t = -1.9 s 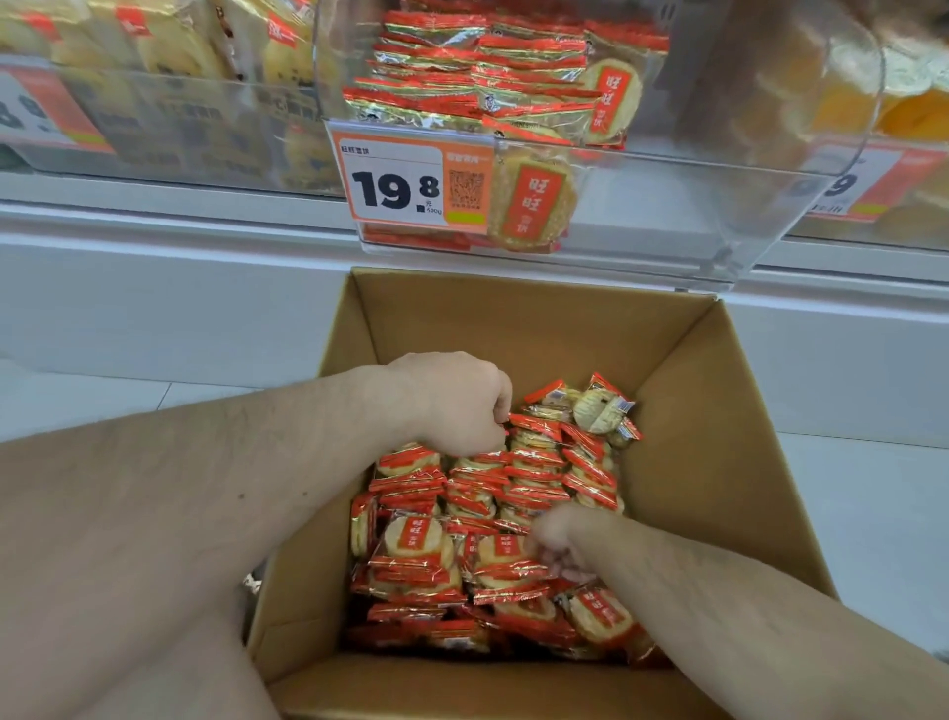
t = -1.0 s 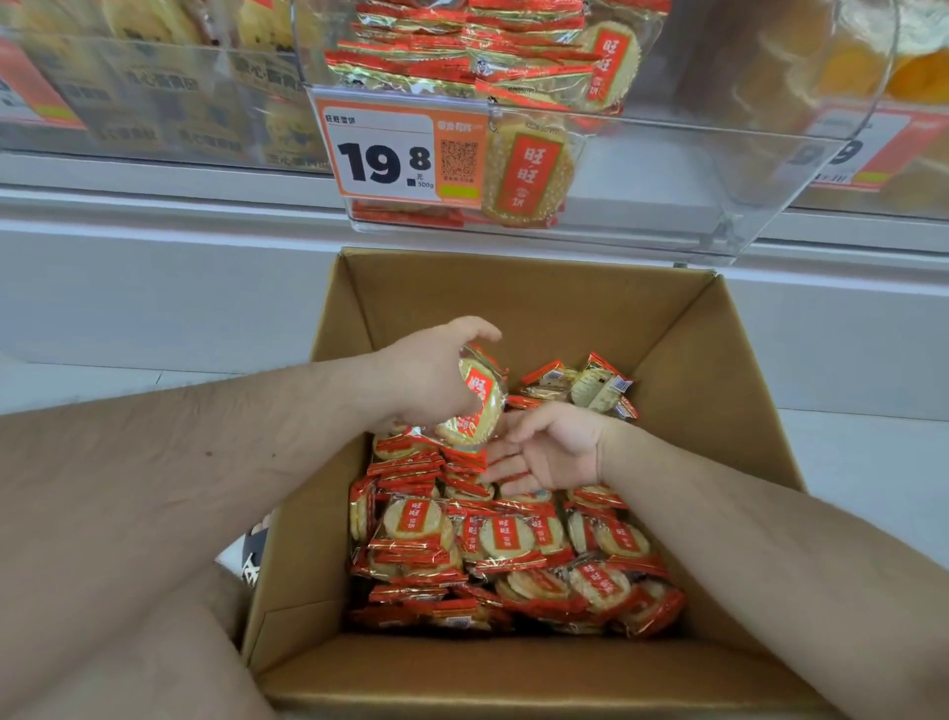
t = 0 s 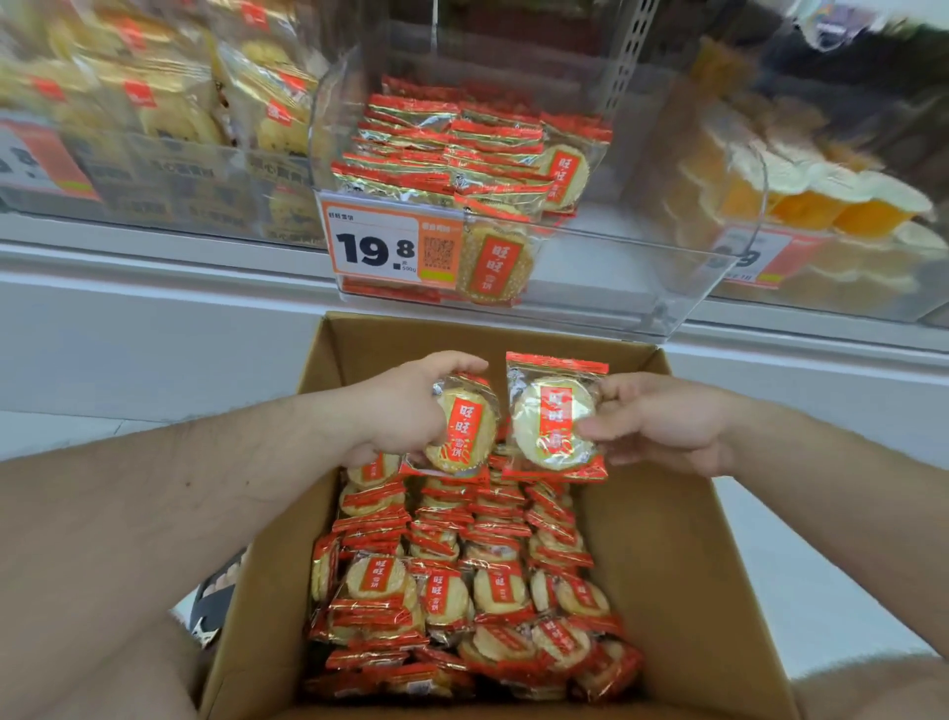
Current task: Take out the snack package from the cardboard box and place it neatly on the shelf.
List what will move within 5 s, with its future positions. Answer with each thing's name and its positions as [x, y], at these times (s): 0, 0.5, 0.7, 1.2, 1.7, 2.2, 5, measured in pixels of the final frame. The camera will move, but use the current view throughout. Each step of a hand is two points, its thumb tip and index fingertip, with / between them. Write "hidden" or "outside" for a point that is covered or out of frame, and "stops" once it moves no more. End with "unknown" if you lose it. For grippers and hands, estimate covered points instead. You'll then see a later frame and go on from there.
red-edged rice cracker packet: [556, 417] [525, 385] [546, 357] [685, 134] [576, 159] [561, 173] [561, 188]
left hand: [439, 441]/[495, 362] [512, 409]/[531, 287] [536, 387]/[544, 228] [486, 281]/[504, 222] [477, 272]/[501, 227] [478, 252]/[501, 232] [457, 488]/[489, 450]
right hand: [569, 436]/[570, 424] [534, 407]/[551, 377] [545, 373]/[539, 345] [666, 165]/[694, 128] [577, 181]/[589, 166] [556, 189]/[579, 179] [546, 597]/[569, 584]

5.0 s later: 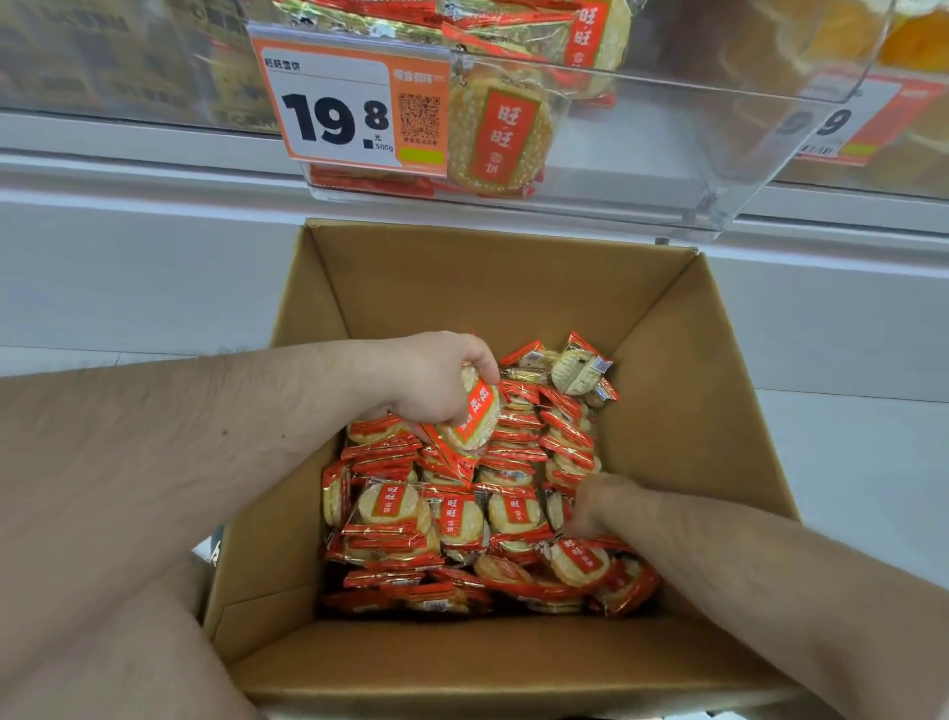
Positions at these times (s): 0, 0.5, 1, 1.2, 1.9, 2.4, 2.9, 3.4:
red-edged rice cracker packet: [467, 416] [474, 408] [489, 375] [493, 335] hidden hidden hidden hidden
red-edged rice cracker packet: hidden [606, 518] [538, 372] [543, 344] [609, 212] outside [611, 26] [595, 55]
left hand: [466, 416]/[502, 374] [482, 377]/[510, 372] [541, 292]/[533, 338] [545, 389]/[528, 328] [562, 270]/[624, 34] [504, 140]/[546, 43] [489, 193]/[534, 116] [493, 192]/[534, 106]
right hand: [563, 520]/[588, 506] [601, 506]/[606, 512] [540, 394]/[540, 380] [553, 374]/[535, 354] [577, 267]/[589, 237] outside [590, 67]/[622, 43] [588, 84]/[589, 65]

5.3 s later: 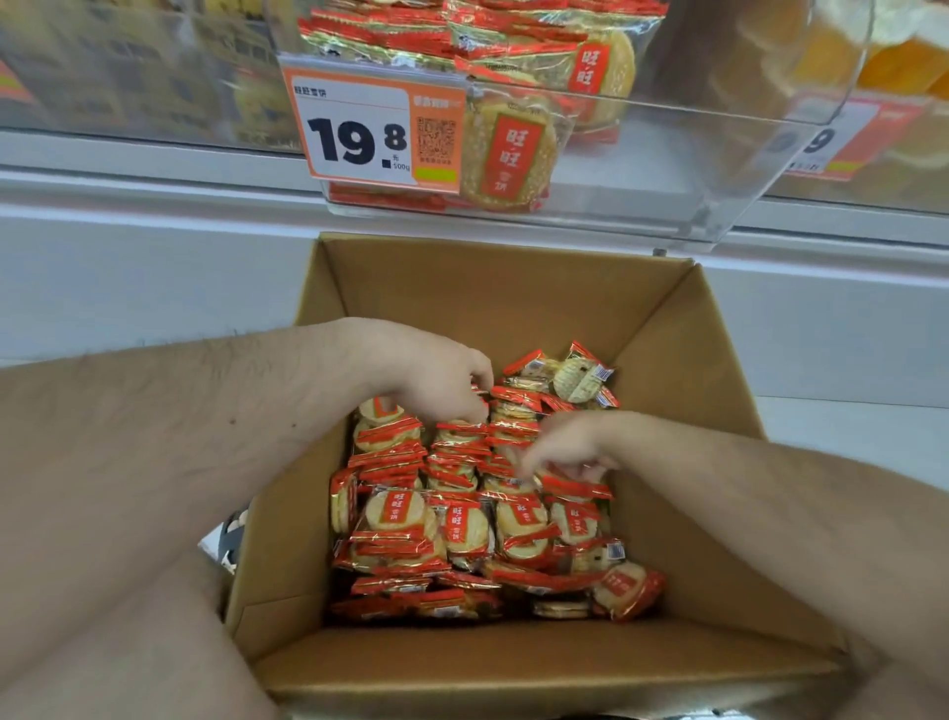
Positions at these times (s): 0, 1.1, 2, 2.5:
red-edged rice cracker packet: hidden [546, 395] [571, 336] [587, 309]
left hand: [491, 391]/[488, 377] [474, 337]/[494, 325] [567, 343]/[577, 256] [598, 300]/[622, 107]
right hand: [513, 478]/[539, 470] [545, 414]/[565, 414] [571, 329]/[582, 260] [593, 321]/[593, 249]

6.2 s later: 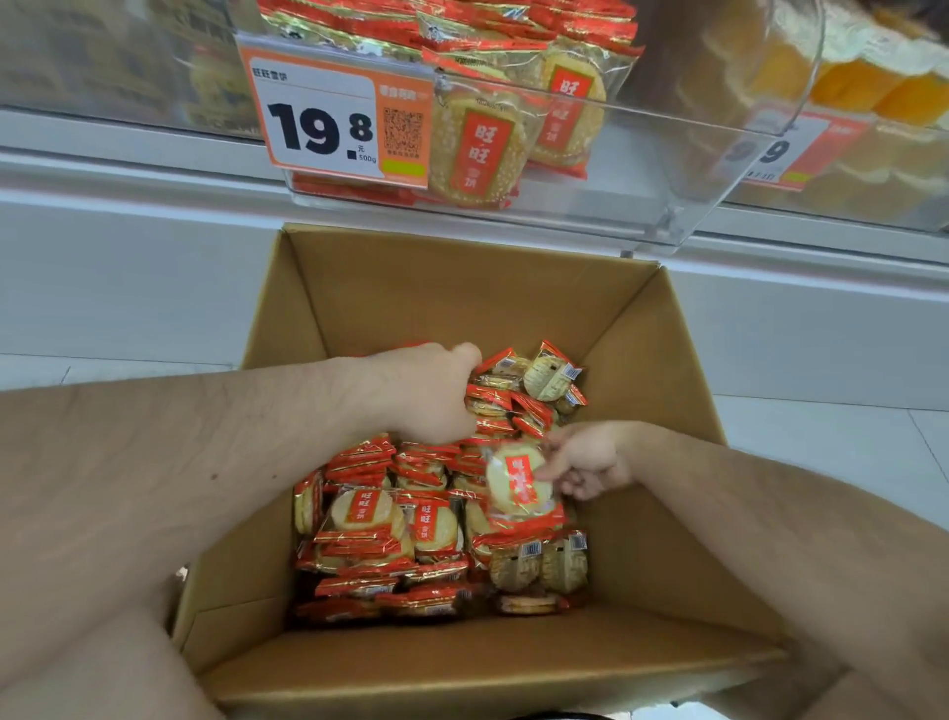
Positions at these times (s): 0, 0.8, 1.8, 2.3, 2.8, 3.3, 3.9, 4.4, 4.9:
red-edged rice cracker packet: [520, 482] [453, 411] [522, 305] [531, 284] [544, 302] [548, 283] outside [587, 116] [578, 121]
left hand: [472, 420]/[472, 359] [430, 414]/[495, 371] [498, 315]/[504, 258] [519, 306]/[544, 98] [527, 317]/[595, 175] [532, 310]/[616, 52] [488, 142]/outside [449, 199]/[514, 118] [455, 192]/[522, 116]
right hand: [533, 488]/[536, 472] [537, 541]/[537, 531] [577, 357]/[586, 371] [574, 304]/[599, 190] [602, 241]/[625, 266] [615, 190]/[631, 211] [717, 28]/outside [589, 129]/[596, 59] [575, 117]/outside

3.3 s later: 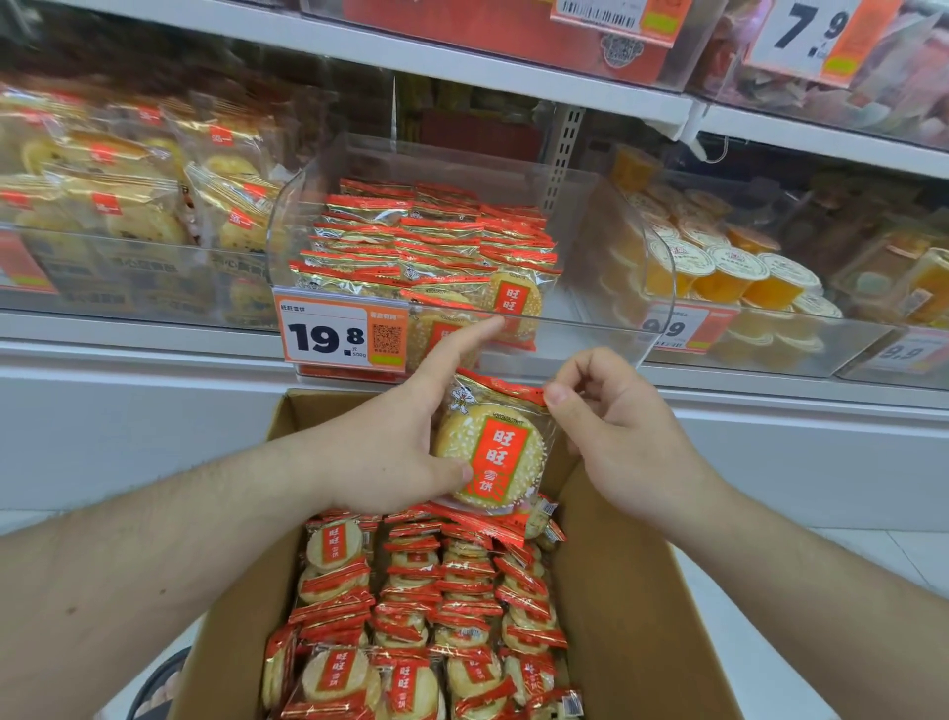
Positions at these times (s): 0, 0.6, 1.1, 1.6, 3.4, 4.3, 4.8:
red-edged rice cracker packet: [494, 454] [592, 257] [527, 313] stops
red-edged rice cracker packet: hidden hidden hidden hidden hidden [328, 544] [385, 512]
red-edged rice cracker packet: hidden hidden hidden hidden hidden [387, 685] [474, 494]
left hand: [485, 473]/[522, 312] [448, 349]/[471, 266] [421, 385]/[468, 328] [425, 382]/[474, 327] [356, 531]/[344, 499] [311, 522]/[369, 491] [393, 423]/[418, 461]
right hand: [540, 381]/[552, 398] [589, 290]/[610, 232] [529, 322]/[531, 273] [519, 314]/[560, 239] [389, 608]/[378, 607] [389, 714]/[399, 658] [476, 552]/[486, 470]

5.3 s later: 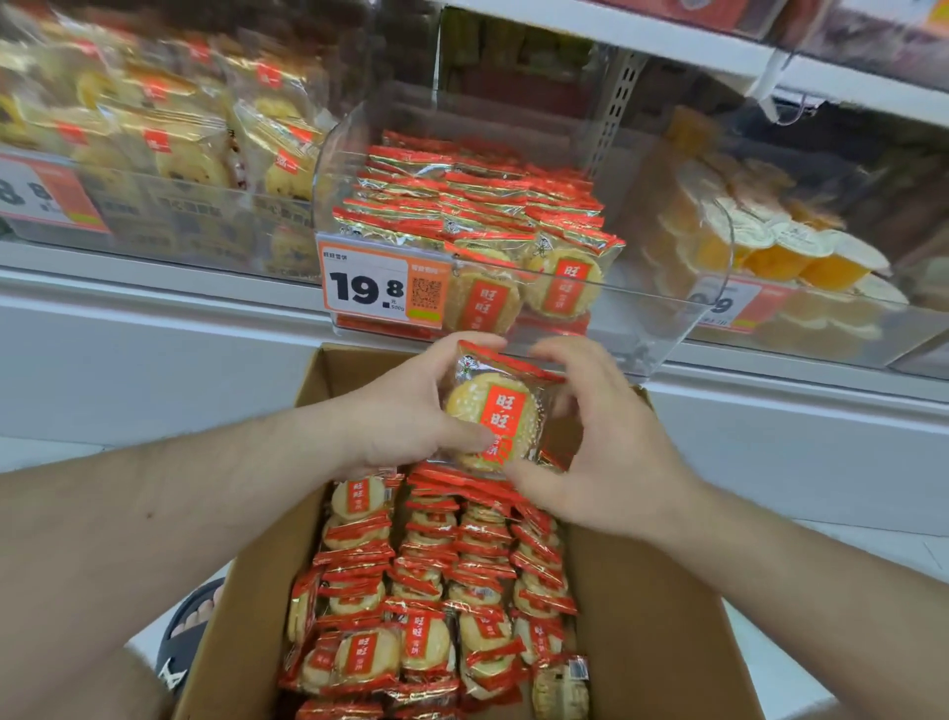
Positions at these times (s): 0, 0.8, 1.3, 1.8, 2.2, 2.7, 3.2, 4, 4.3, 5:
red-edged rice cracker packet: [497, 417] [687, 196] [575, 283] [555, 317] [556, 316] [567, 314] stops
red-edged rice cracker packet: [545, 482] [545, 482] [545, 482] [545, 482] [545, 482] [545, 482] [545, 482] [545, 482] [539, 478] [534, 464]
left hand: [492, 443]/[511, 351] [494, 341]/[509, 220] [474, 351]/[498, 244] [473, 359]/[498, 260] [475, 357]/[502, 270] [469, 461]/[493, 416] [428, 512]/[447, 484] [453, 482]/[460, 447] [443, 484]/[462, 439] [448, 481]/[473, 421]
right hand: [503, 463]/[520, 353] [697, 223]/[713, 139] [584, 276]/[588, 224] [533, 289]/[565, 239] [535, 312]/[567, 214] [503, 420]/[507, 388] [493, 579]/[494, 577] [477, 525]/[475, 506] [543, 486]/[548, 466] [550, 472]/[556, 462]

